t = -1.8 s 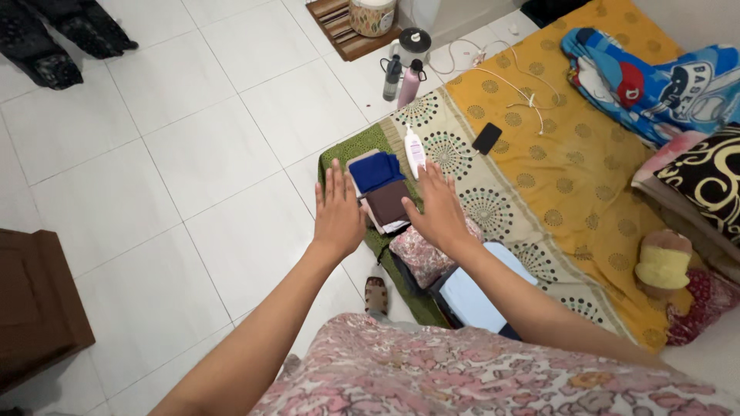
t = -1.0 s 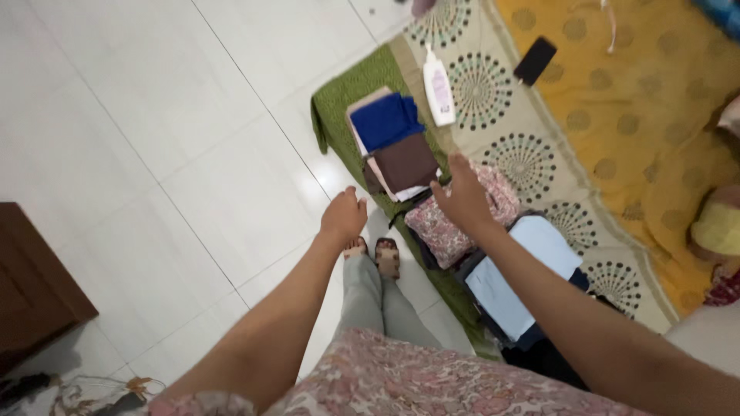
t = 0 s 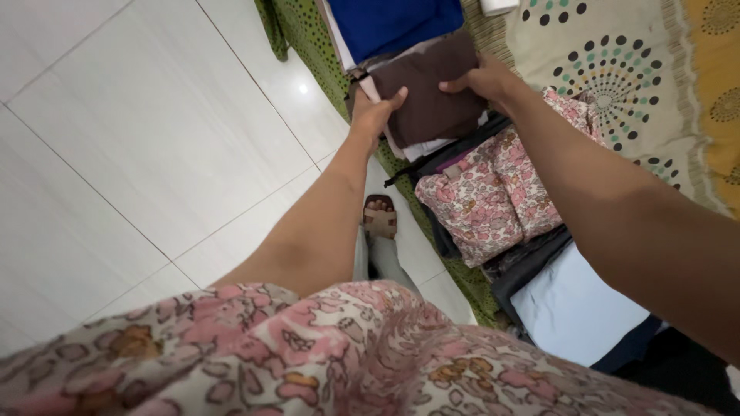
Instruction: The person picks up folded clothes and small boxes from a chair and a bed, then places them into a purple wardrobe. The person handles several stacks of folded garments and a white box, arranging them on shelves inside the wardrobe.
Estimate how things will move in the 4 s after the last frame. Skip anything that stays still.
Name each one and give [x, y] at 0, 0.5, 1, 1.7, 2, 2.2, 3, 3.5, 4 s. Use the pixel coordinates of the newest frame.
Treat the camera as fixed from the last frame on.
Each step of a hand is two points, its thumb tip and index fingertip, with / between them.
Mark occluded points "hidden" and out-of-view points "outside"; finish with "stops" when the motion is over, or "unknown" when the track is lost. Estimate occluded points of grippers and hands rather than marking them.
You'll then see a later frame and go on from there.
brown-topped stack of folded clothes: [425, 92] [458, 107] [530, 102] hidden hidden hidden hidden outside outside
left hand: [408, 91]/[384, 79] [441, 113]/[429, 91] outside/[474, 29] unknown
right hand: [446, 89]/[448, 68] [478, 103]/[465, 84] outside/[557, 33] unknown

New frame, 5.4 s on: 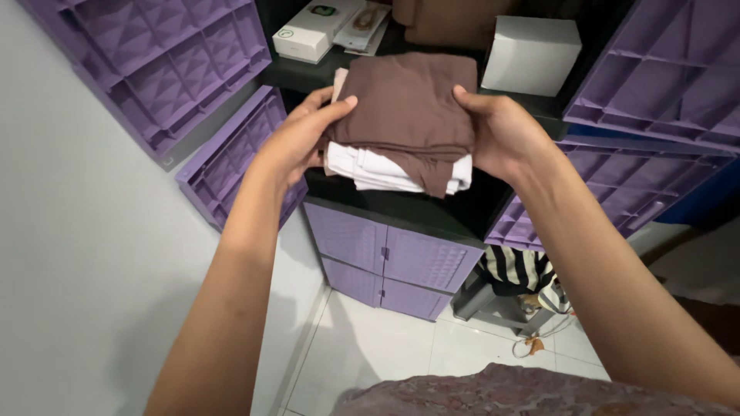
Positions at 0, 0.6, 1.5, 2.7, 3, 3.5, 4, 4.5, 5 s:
brown-topped stack of folded clothes: [402, 118] [412, 44] outside outside outside outside outside outside [372, 2]
white box with black side: [531, 54] [531, 54] [531, 54] [532, 40] outside outside outside outside outside
left hand: [351, 103]/[346, 91] [372, 41]/[368, 21] [398, 25]/[401, 5] [505, 67]/[512, 9] [484, 17]/outside outside outside outside [410, 75]/[394, 18]
right hand: [457, 87]/[432, 94] [469, 31]/[456, 40] [430, 28]/[440, 12] [518, 57]/[566, 25] [499, 17]/outside [368, 28]/outside [362, 41]/[367, 6] [362, 48]/[362, 19] [440, 39]/[463, 33]

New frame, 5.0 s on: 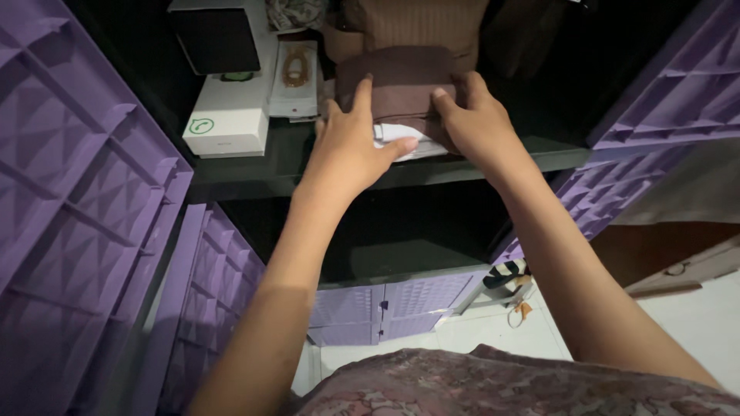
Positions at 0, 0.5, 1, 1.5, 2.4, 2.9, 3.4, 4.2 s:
brown-topped stack of folded clothes: [397, 95] [454, 93] [502, 84] [518, 87] [512, 83] [512, 97] [512, 97] hidden
left hand: [418, 148]/[366, 75] [472, 153]/[427, 73] [504, 144]/[476, 68] [501, 141]/[520, 74] [508, 138]/[514, 75] [511, 170]/[530, 97] [573, 322]/[591, 254] outside
right hand: [440, 93]/[457, 74] [497, 92]/[514, 74] [545, 85]/[558, 68] [502, 136]/[549, 104] [502, 127]/[558, 94] [505, 200]/[557, 166] [610, 317]/[684, 298] outside

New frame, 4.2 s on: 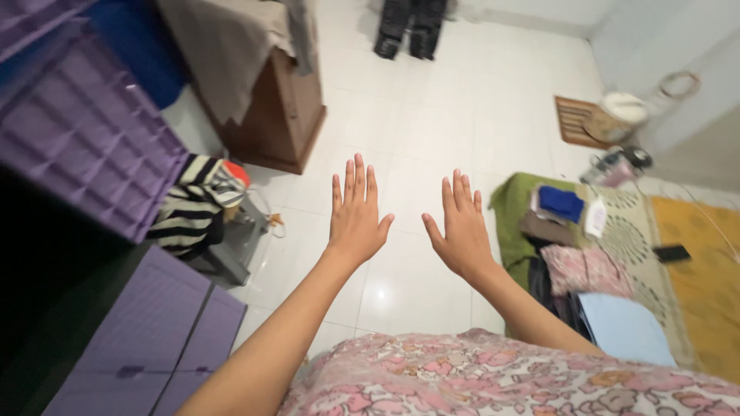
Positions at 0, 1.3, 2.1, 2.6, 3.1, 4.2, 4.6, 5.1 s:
folded royal blue cloth: [561, 203] [561, 203] [561, 203] [561, 203] [561, 203] [565, 206] [573, 201] [601, 225]
left hand: [391, 216]/[367, 167] [520, 147]/[531, 102] [551, 140]/[563, 104] [600, 140]/[611, 112] [620, 141]/[630, 117] [553, 197]/[555, 186] [570, 196]/[567, 199] [572, 204]/[563, 211]
right hand: [425, 215]/[448, 178] [541, 153]/[578, 138] [566, 149]/[601, 141] [625, 148]/[655, 141] [645, 153]/[672, 149] [562, 198]/[577, 200] [566, 202]/[566, 216] [601, 218]/[597, 226]

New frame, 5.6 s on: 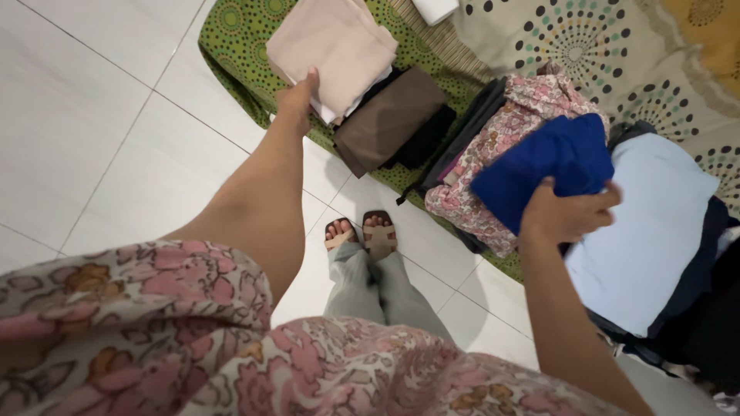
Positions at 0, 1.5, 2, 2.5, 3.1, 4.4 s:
folded royal blue cloth: [543, 168] [543, 183] stops
beige-topped stack of folded clothes: [332, 52] [409, 148] [408, 163] [400, 117] hidden hidden
left hand: [315, 68]/[310, 79] [319, 74]/[316, 92] [319, 70]/[312, 63] [300, 107]/[348, 104] unknown
right hand: [549, 188]/[603, 193] [442, 131]/[425, 136] [437, 158]/[419, 161] [490, 104]/[446, 90] unknown

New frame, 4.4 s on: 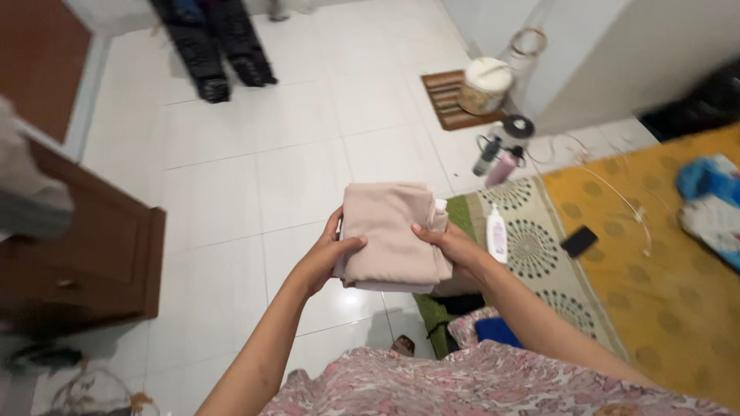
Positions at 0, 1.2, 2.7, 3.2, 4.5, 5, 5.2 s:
beige-topped stack of folded clothes: [392, 235] outside outside hidden hidden hidden hidden
left hand: [365, 242]/[344, 206] outside outside unknown
right hand: [415, 228]/[412, 221] outside unknown

